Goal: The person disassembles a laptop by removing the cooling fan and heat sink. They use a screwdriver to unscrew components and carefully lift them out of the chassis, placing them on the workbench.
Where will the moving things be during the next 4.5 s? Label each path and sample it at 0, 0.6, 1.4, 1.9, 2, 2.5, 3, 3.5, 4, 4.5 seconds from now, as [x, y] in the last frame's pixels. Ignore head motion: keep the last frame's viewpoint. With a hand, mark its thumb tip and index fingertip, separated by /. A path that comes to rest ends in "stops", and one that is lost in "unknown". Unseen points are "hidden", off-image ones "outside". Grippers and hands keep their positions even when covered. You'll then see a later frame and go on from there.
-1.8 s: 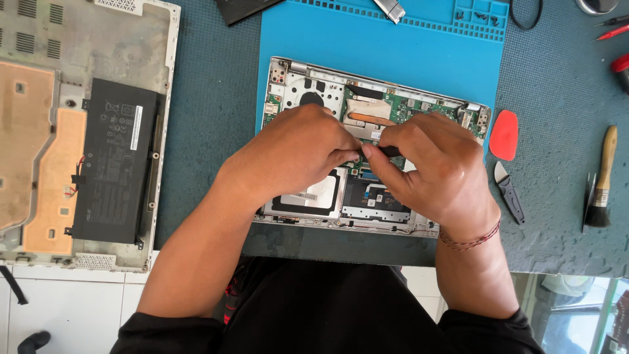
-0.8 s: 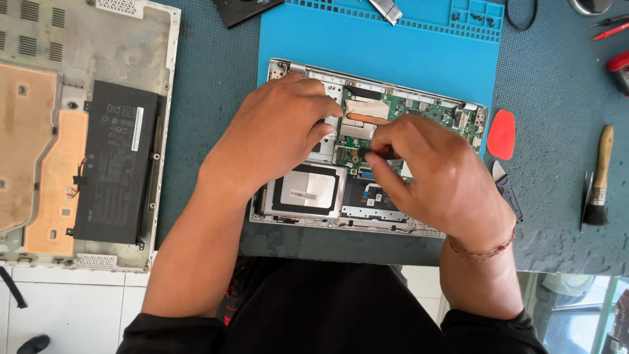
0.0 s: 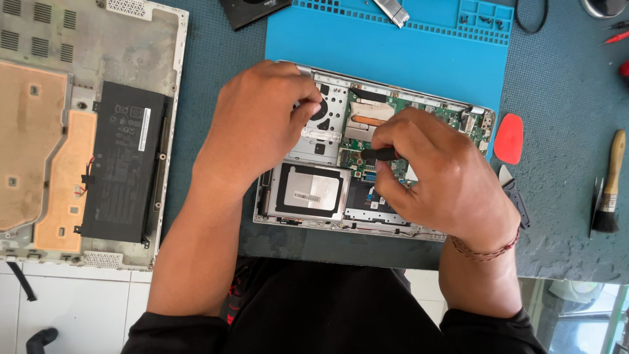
black and red screwdriver with brass collar: [381, 154] [384, 154] [390, 153] [407, 147] [407, 142] [429, 131] [426, 131] [427, 136] [432, 143] [550, 135]
left hand: [312, 104]/[310, 111] [316, 101]/[315, 108] [333, 123]/[326, 131] [339, 134]/[340, 134] [344, 144]/[349, 135] [369, 149]/[373, 134] [389, 135]/[390, 123] [391, 134]/[390, 124] [398, 139]/[402, 132] [374, 105]/[376, 105]
right hand: [387, 153]/[379, 145] [379, 152]/[388, 145] [375, 154]/[391, 143] [399, 134]/[411, 139] [418, 126]/[431, 130] [455, 111]/[462, 119] [443, 119]/[453, 123] [439, 130]/[455, 131] [454, 134]/[462, 133] [581, 123]/[590, 128]

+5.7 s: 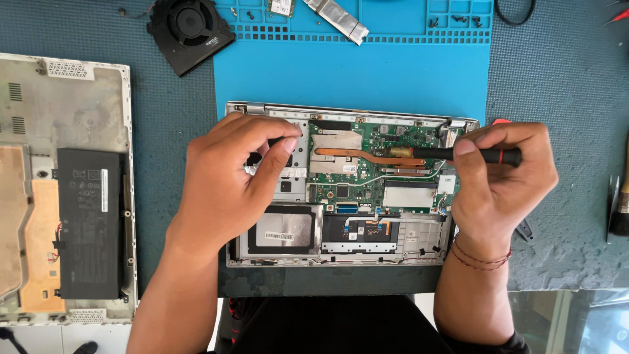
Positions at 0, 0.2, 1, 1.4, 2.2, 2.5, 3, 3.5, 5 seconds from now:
black and red screwdriver with brass collar: [442, 153] [446, 143] [337, 115] [333, 111] [317, 127] [326, 118] [327, 114] [331, 107] [330, 108]
left hand: [288, 138]/[297, 136] [301, 151]/[297, 130] [317, 170]/[301, 123] [315, 171]/[302, 122] [299, 159]/[300, 125] stops
right hand: [466, 135]/[482, 145] [471, 124]/[484, 136] [343, 95]/[362, 99] [335, 90]/[356, 96] [325, 134]/[313, 122] [317, 116]/[325, 116] [322, 112]/[325, 111] [317, 104]/[334, 102] [333, 110]/[328, 98]

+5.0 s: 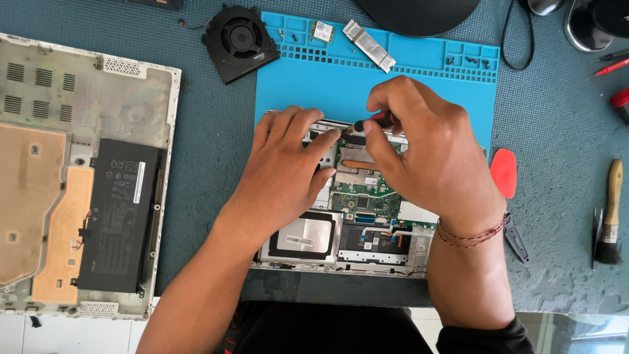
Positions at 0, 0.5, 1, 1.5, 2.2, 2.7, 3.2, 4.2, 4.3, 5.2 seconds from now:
black and red screwdriver with brass collar: [375, 121] [373, 123] [375, 120] [381, 118] [387, 117] [432, 163] [442, 167] [420, 177] stops
left hand: [331, 171]/[335, 134] [332, 172]/[335, 133] [332, 172]/[335, 133] [331, 172]/[336, 134] [331, 172]/[335, 133] [374, 185]/[372, 163] [379, 188]/[381, 175] [386, 177]/[386, 178] [387, 180]/[390, 170] [388, 187]/[400, 190]
right hand: [377, 122]/[376, 112] [376, 127]/[374, 115] [366, 124]/[378, 113] [369, 117]/[382, 108] [389, 112]/[403, 102] [459, 148]/[466, 154] [469, 152]/[473, 159] [445, 166]/[443, 172] [445, 167]/[443, 173] [451, 167]/[445, 174]

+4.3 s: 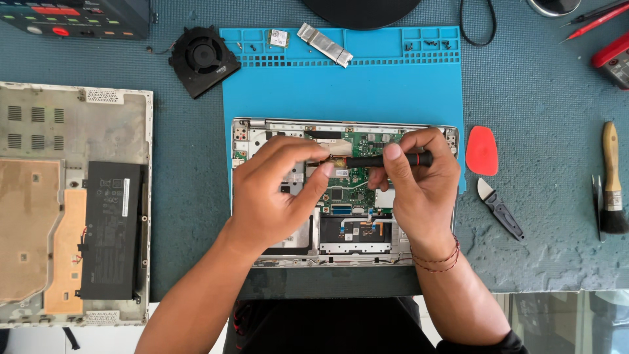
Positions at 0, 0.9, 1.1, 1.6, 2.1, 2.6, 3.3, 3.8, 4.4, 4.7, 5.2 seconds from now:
black and red screwdriver with brass collar: [374, 161] [376, 164] [375, 168] [368, 169] [463, 125] [449, 133] [465, 124] [455, 129] [458, 128] [459, 126] [490, 116]
left hand: [328, 165]/[329, 156] [329, 172]/[339, 173] [329, 177]/[336, 172] [320, 167]/[320, 151] [280, 142]/[282, 137] [300, 147]/[305, 144] [324, 164]/[316, 158] [328, 171]/[322, 158] [326, 178]/[325, 152] [325, 178]/[324, 153] [324, 187]/[328, 159]
right hand: [395, 149]/[396, 154] [400, 147]/[399, 156] [400, 152]/[401, 158] [376, 168]/[391, 162] [483, 134]/[489, 133] [459, 139]/[477, 139] [478, 131]/[493, 132] [468, 136]/[483, 135] [473, 132]/[485, 135] [476, 130]/[486, 134] [506, 128]/[503, 125]

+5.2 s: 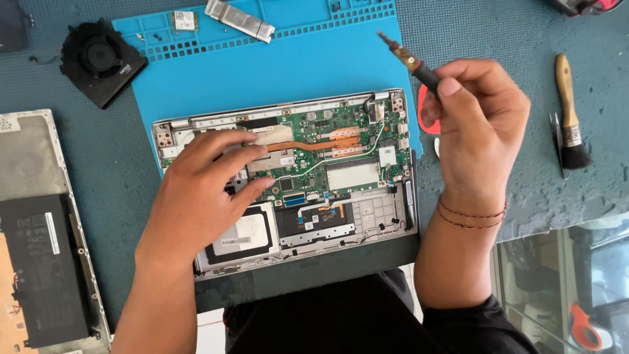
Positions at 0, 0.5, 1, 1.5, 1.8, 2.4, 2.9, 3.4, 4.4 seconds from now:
black and red screwdriver with brass collar: [424, 74] [455, 99] [425, 106] [368, 125] [415, 96] [382, 76] [374, 79] [369, 81] [368, 94]
left hand: [268, 182]/[264, 151] [277, 181]/[274, 149] [274, 174]/[271, 144] [270, 183]/[266, 150] [277, 172]/[271, 144] [342, 153]/[336, 112] [341, 152]/[336, 110] [341, 152]/[335, 110] [344, 165]/[333, 113]
right hand: [442, 84]/[438, 81] [470, 116]/[456, 117] [435, 122]/[435, 121] [378, 137]/[379, 125] [400, 100]/[429, 74] [375, 70]/[393, 45] [368, 79]/[372, 53] [357, 82]/[378, 72] [376, 93]/[365, 92]

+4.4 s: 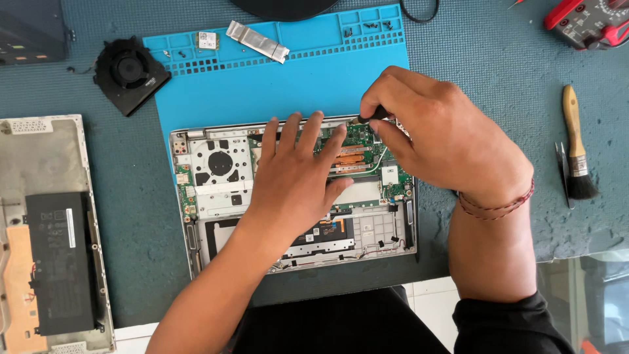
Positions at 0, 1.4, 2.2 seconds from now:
black and red screwdriver with brass collar: [374, 115] [381, 99] [379, 104]
right hand: [382, 115]/[370, 114] [372, 96]/[383, 94] [371, 103]/[380, 97]

